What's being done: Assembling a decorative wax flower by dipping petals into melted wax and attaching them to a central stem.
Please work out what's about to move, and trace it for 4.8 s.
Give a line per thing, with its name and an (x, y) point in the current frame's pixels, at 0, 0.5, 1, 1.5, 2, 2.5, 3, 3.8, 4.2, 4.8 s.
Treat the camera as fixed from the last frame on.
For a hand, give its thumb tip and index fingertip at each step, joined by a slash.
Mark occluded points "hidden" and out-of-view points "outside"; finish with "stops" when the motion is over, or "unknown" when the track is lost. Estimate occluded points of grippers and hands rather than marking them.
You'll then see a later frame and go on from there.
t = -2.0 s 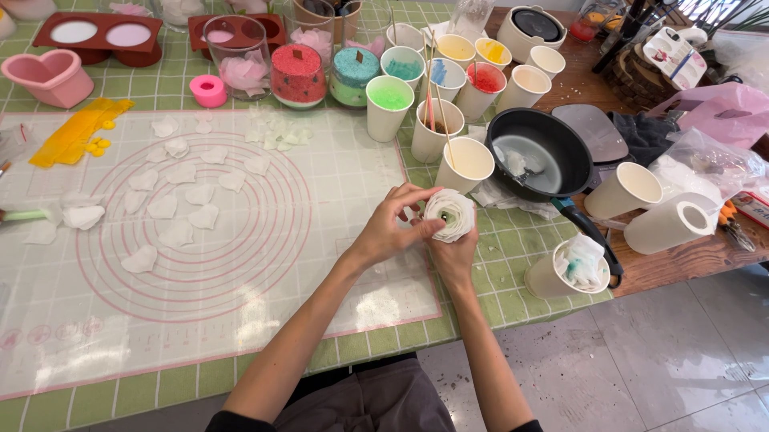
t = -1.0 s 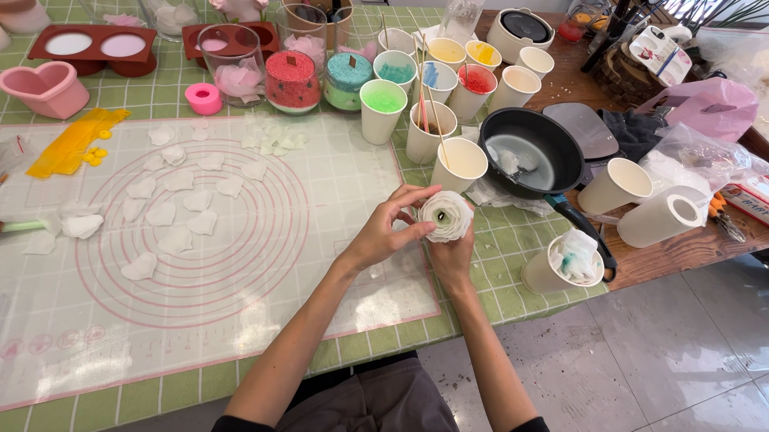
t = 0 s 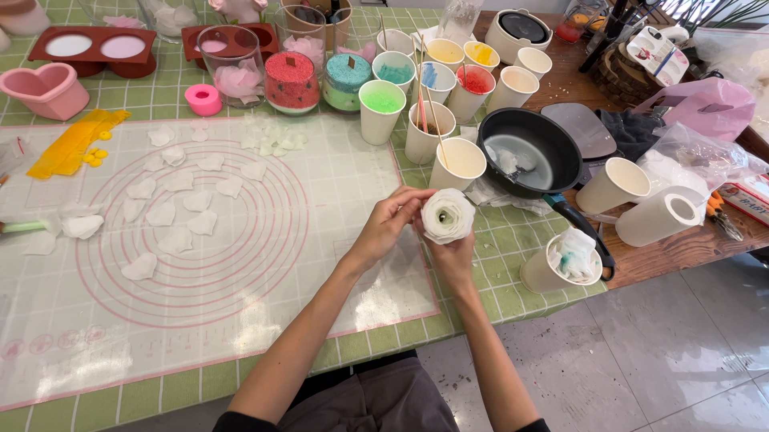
white wax flower on green stem: (447, 216) (486, 220) (485, 218) (494, 201) (502, 204) (503, 211) (493, 216) (481, 209) (486, 197) (486, 215)
left hand: (418, 201)/(436, 191) (444, 218)/(447, 212) (445, 185)/(446, 193) (457, 185)/(451, 195) (477, 235)/(490, 218) (478, 251)/(503, 238) (488, 255)/(485, 177) (471, 238)/(477, 178) (467, 232)/(465, 168) (467, 195)/(472, 192)
right hand: (417, 225)/(428, 203) (465, 251)/(460, 210) (459, 249)/(455, 203) (467, 217)/(481, 194) (471, 210)/(512, 190) (481, 214)/(508, 198) (463, 214)/(488, 197) (452, 216)/(487, 191) (461, 210)/(487, 166) (475, 234)/(481, 201)

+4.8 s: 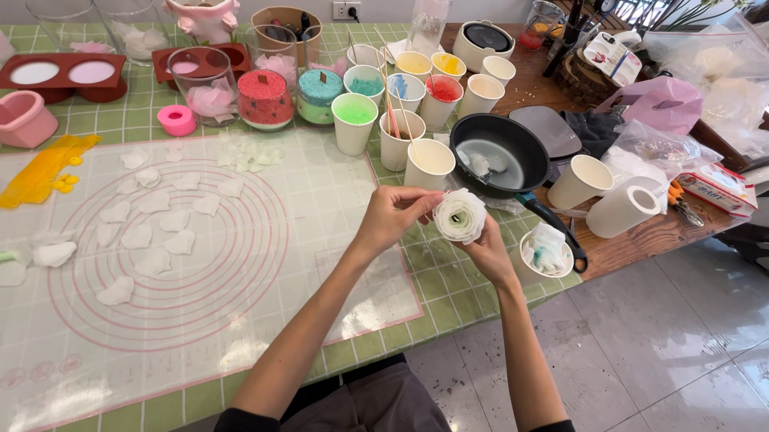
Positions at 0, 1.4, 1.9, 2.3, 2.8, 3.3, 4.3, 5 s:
white wax flower on green stem: (459, 216) (441, 222) (412, 203) (381, 205) (382, 212) (387, 209) (402, 210) (432, 226)
cupped white wax petal: (54, 253) (54, 253) (59, 251) (62, 249) (68, 250) (59, 252) (60, 228) (60, 228)
left hand: (437, 197)/(443, 194) (412, 203)/(421, 204) (72, 209)/(79, 199) (74, 258)/(52, 234) (59, 247)/(51, 244) (61, 243)/(42, 246) (12, 254)/(38, 229) (208, 133)/(205, 120)
right hand: (451, 236)/(455, 203) (418, 241)/(444, 198) (393, 222)/(391, 201) (366, 224)/(363, 206) (374, 235)/(367, 208) (380, 229)/(371, 205) (389, 238)/(384, 208) (409, 249)/(424, 207)

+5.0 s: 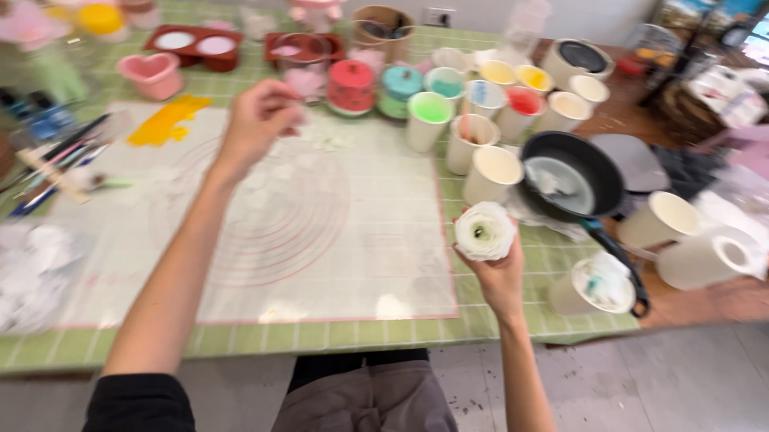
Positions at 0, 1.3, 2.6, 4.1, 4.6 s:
white wax flower on green stem: (484, 232) (551, 250) (539, 231) (522, 227) (525, 227)
thin white wax petal: (296, 116) hidden (542, 193) (530, 203) (529, 203)
left hand: (296, 111)/(296, 99) (574, 187)/(577, 180) (533, 189)/(527, 185) (516, 196)/(514, 197) (525, 193)/(522, 194)
right hand: (456, 249)/(480, 211) (521, 259)/(538, 234) (506, 237)/(546, 213) (488, 235)/(510, 205) (488, 234)/(506, 206)

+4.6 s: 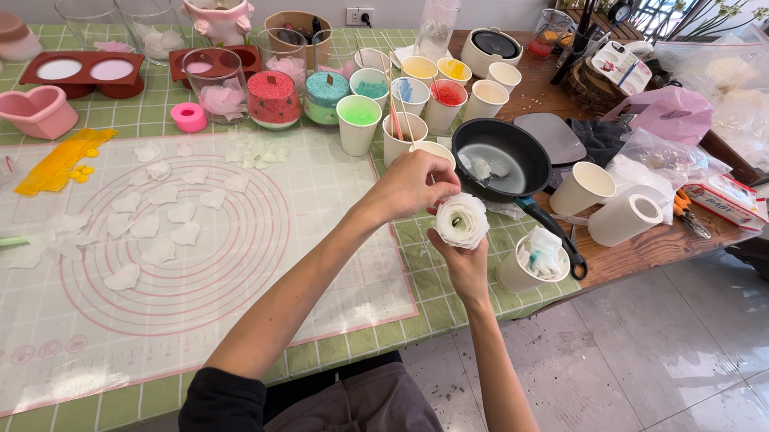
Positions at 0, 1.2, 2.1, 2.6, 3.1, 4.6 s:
white wax flower on green stem: (461, 221) (465, 214) (451, 219) (425, 208) (407, 205) (472, 228)
thin white wax petal: (65, 246) (65, 246) (65, 246) hidden hidden (492, 144)
left hand: (456, 189)/(454, 191) (434, 188)/(443, 168) (416, 193)/(425, 181) (327, 175)/(328, 164) (67, 212)/(70, 207) (488, 141)/(490, 134)
right hand: (429, 232)/(442, 203) (435, 224)/(453, 196) (423, 230)/(433, 206) (402, 227)/(406, 204) (382, 228)/(388, 196) (443, 236)/(456, 208)

